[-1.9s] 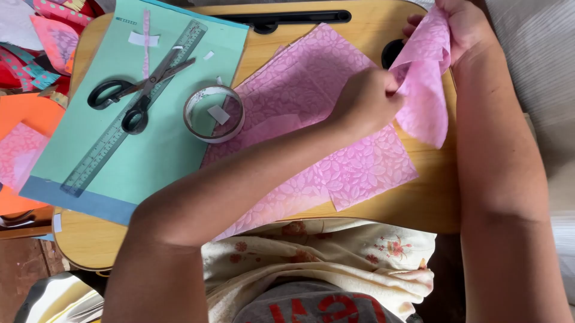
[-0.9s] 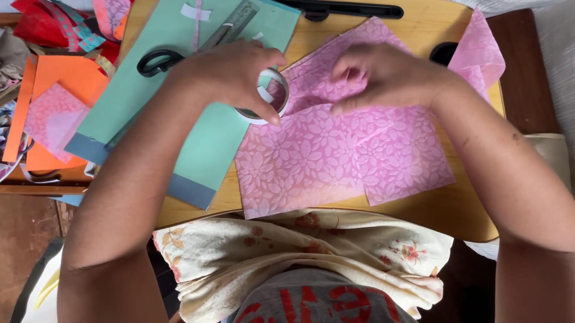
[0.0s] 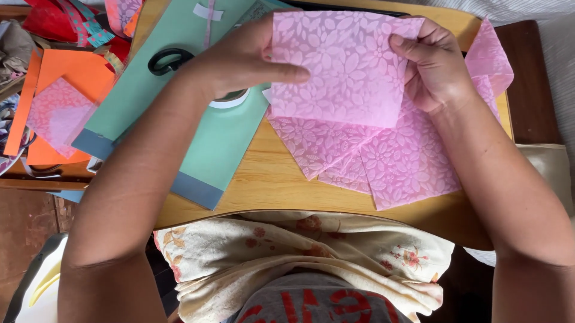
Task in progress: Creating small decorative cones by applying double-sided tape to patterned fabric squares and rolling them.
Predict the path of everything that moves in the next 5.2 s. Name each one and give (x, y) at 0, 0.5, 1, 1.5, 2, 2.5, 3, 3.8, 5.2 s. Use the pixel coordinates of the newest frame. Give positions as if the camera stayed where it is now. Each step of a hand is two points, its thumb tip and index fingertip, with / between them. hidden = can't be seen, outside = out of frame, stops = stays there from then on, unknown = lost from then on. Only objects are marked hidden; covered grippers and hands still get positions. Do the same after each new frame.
pink floral fabric square: (340, 68) (346, 62) (347, 83) (324, 100) stops
roll of white double-sided tape: (228, 94) (228, 94) (228, 94) (220, 82) (281, 46) (281, 28) (273, 44) (295, 64) (299, 56)
black-handled scissors: (175, 63) (175, 63) (175, 63) (175, 63) (175, 63) (175, 63) (175, 63) (202, 64) (198, 62)
left hand: (299, 83)/(307, 38) (297, 51)/(301, 36) (273, 74)/(312, 74) (208, 52)/(221, 55) (288, 55)/outside (284, 57)/(290, 27) (276, 41)/(281, 18) (184, 91)/(185, 71) (171, 85)/(171, 75)
right hand: (396, 42)/(398, 31) (405, 66)/(408, 40) (403, 64)/(394, 36) (332, 79)/(327, 51) (304, 83)/(304, 61) (330, 59)/(331, 10) (321, 71)/(324, 31) (337, 65)/(314, 32) (326, 86)/(321, 31)

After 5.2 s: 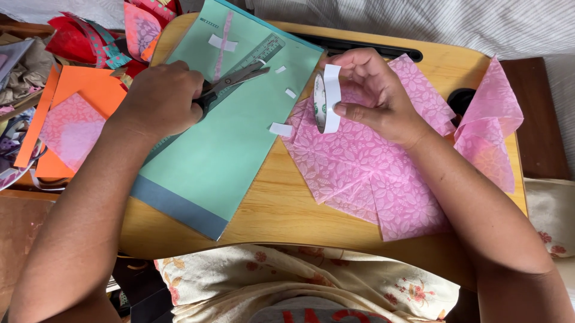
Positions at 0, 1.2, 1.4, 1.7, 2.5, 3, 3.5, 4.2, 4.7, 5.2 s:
roll of white double-sided tape: (327, 100) (357, 101) (363, 100) (363, 101) (357, 103) stops
black-handled scissors: (218, 87) (298, 70) (299, 70) (309, 79) (317, 78) stops
left hand: (189, 106)/(190, 96) (269, 90)/(293, 62) (262, 88)/(295, 53) (267, 98)/(302, 66) (279, 92)/(317, 61) (276, 94)/(314, 63) (280, 96)/(322, 70) (280, 96)/(318, 67) (274, 99)/(313, 62) (277, 95)/(314, 64)
right hand: (339, 115)/(337, 66) (362, 128)/(379, 68) (369, 117)/(386, 69) (367, 121)/(387, 69) (361, 122)/(376, 70) (360, 122)/(375, 69) (359, 116)/(374, 67) (358, 115)/(367, 70) stops

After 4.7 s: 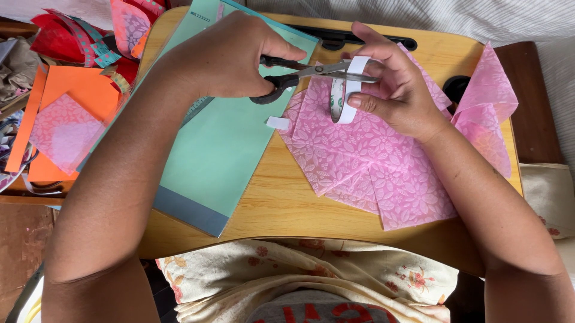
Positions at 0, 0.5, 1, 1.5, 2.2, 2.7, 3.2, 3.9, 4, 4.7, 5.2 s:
roll of white double-sided tape: (344, 93) (344, 93) (344, 93) (344, 90) (296, 75) (264, 87) stops
black-handled scissors: (302, 74) (303, 72) (302, 70) (271, 52) (212, 76) stops
small white piece of tape: hidden hidden hidden (363, 48) (294, 7) (296, 35) (357, 59) (391, 76) (397, 86) (395, 117) (395, 119)
left hand: (263, 93)/(301, 54) (266, 88)/(303, 56) (262, 82)/(301, 53) (241, 83)/(256, 48) (191, 100)/(185, 89) (271, 41)/(269, 31) (341, 61)/(333, 67) (381, 77)/(384, 79) (390, 87)/(390, 87) (390, 112)/(378, 122) (390, 115)/(380, 123)
right hand: (350, 104)/(358, 57) (350, 106)/(357, 56) (349, 106)/(356, 55) (349, 106)/(366, 39) (289, 95)/outside (321, 97)/(302, 29) (368, 102)/(369, 38) (395, 148)/(419, 82) (400, 144)/(425, 78) (387, 148)/(422, 81) (390, 155)/(426, 85)

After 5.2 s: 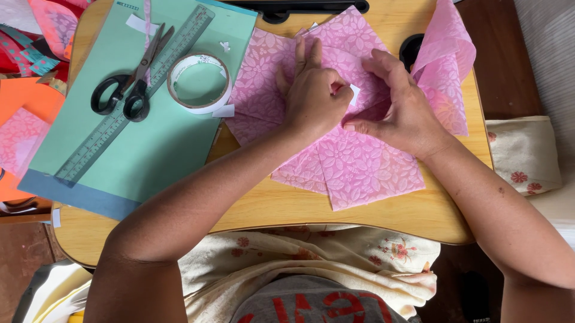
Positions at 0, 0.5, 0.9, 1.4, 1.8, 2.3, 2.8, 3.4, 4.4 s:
pink floral fabric square: (274, 85) (274, 85) (274, 85) (274, 85) (274, 85) (274, 85) (274, 85) (302, 104) (286, 78)
small white piece of tape: (354, 94) (353, 95) (353, 95) (351, 103) (351, 99) (351, 105) (353, 100) (355, 93) (353, 38)
left hand: (348, 91)/(339, 100) (346, 92)/(339, 103) (348, 93)/(338, 105) (346, 98)/(335, 103) (342, 92)/(333, 83) (354, 90)/(352, 99) (352, 113)/(355, 94) (340, 58)/(347, 55) (306, 34)/(311, 9)
right hand: (350, 136)/(375, 53) (347, 135)/(371, 63) (348, 133)/(359, 96) (349, 135)/(357, 110) (348, 135)/(365, 101) (350, 136)/(356, 85) (348, 136)/(364, 93) (358, 137)/(355, 88) (347, 56)/(348, 45)

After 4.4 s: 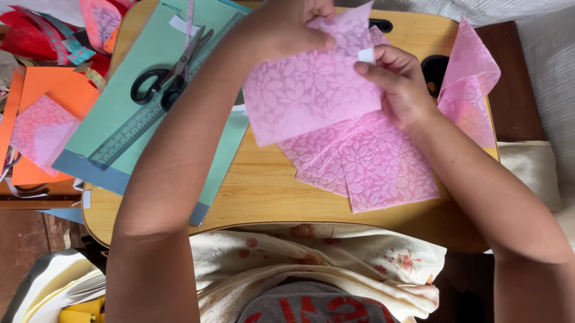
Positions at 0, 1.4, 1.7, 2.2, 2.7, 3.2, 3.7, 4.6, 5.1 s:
pink floral fabric square: (313, 81) (320, 87) (305, 75) (291, 94) (290, 105) (293, 109) (291, 107) (296, 107) (297, 102)
small white piece of tape: (366, 56) (349, 62) (376, 44) (343, 76) (342, 75) (336, 73) (334, 71) (339, 63) (335, 65)
left hand: (324, 48)/(331, 27) (334, 72)/(339, 56) (301, 47)/(308, 41) (311, 58)/(304, 59) (334, 75)/(333, 61) (331, 65)/(328, 65) (334, 56)/(320, 70) (328, 56)/(322, 55) (328, 54)/(320, 56)
right hand: (360, 70)/(362, 61) (352, 72)/(344, 68) (380, 57)/(376, 40) (340, 65)/(334, 70) (333, 85)/(327, 82) (337, 81)/(328, 76) (333, 86)/(327, 84) (336, 75)/(341, 86) (340, 82)/(334, 71)

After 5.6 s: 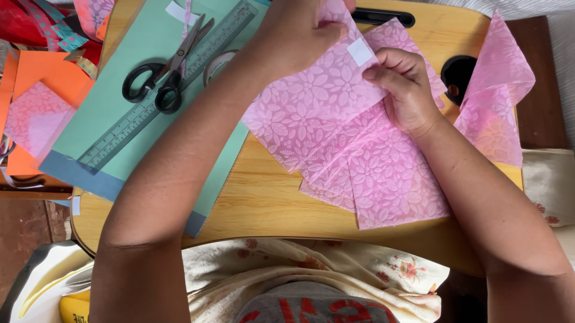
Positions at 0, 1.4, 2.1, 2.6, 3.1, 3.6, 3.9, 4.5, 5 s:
pink floral fabric square: (313, 90) (315, 117) (313, 118) (313, 118) (313, 118) (313, 118) (313, 118) (315, 113) (315, 120)
small white piece of tape: (359, 52) (360, 66) (359, 68) (358, 68) (358, 70) (357, 70) (355, 70) (364, 74) (363, 68)
left hand: (338, 29)/(347, 13) (343, 64)/(341, 68) (343, 61)/(338, 70) (343, 61)/(338, 69) (343, 63)/(336, 75) (338, 65)/(331, 76) (339, 66)/(334, 72) (353, 68)/(364, 33) (352, 77)/(340, 76)
right hand: (370, 75)/(368, 75) (358, 76)/(361, 76) (357, 77)/(359, 76) (356, 78)/(359, 78) (356, 79)/(357, 79) (356, 79)/(357, 79) (357, 79)/(357, 79) (367, 86)/(362, 80) (364, 80)/(360, 73)

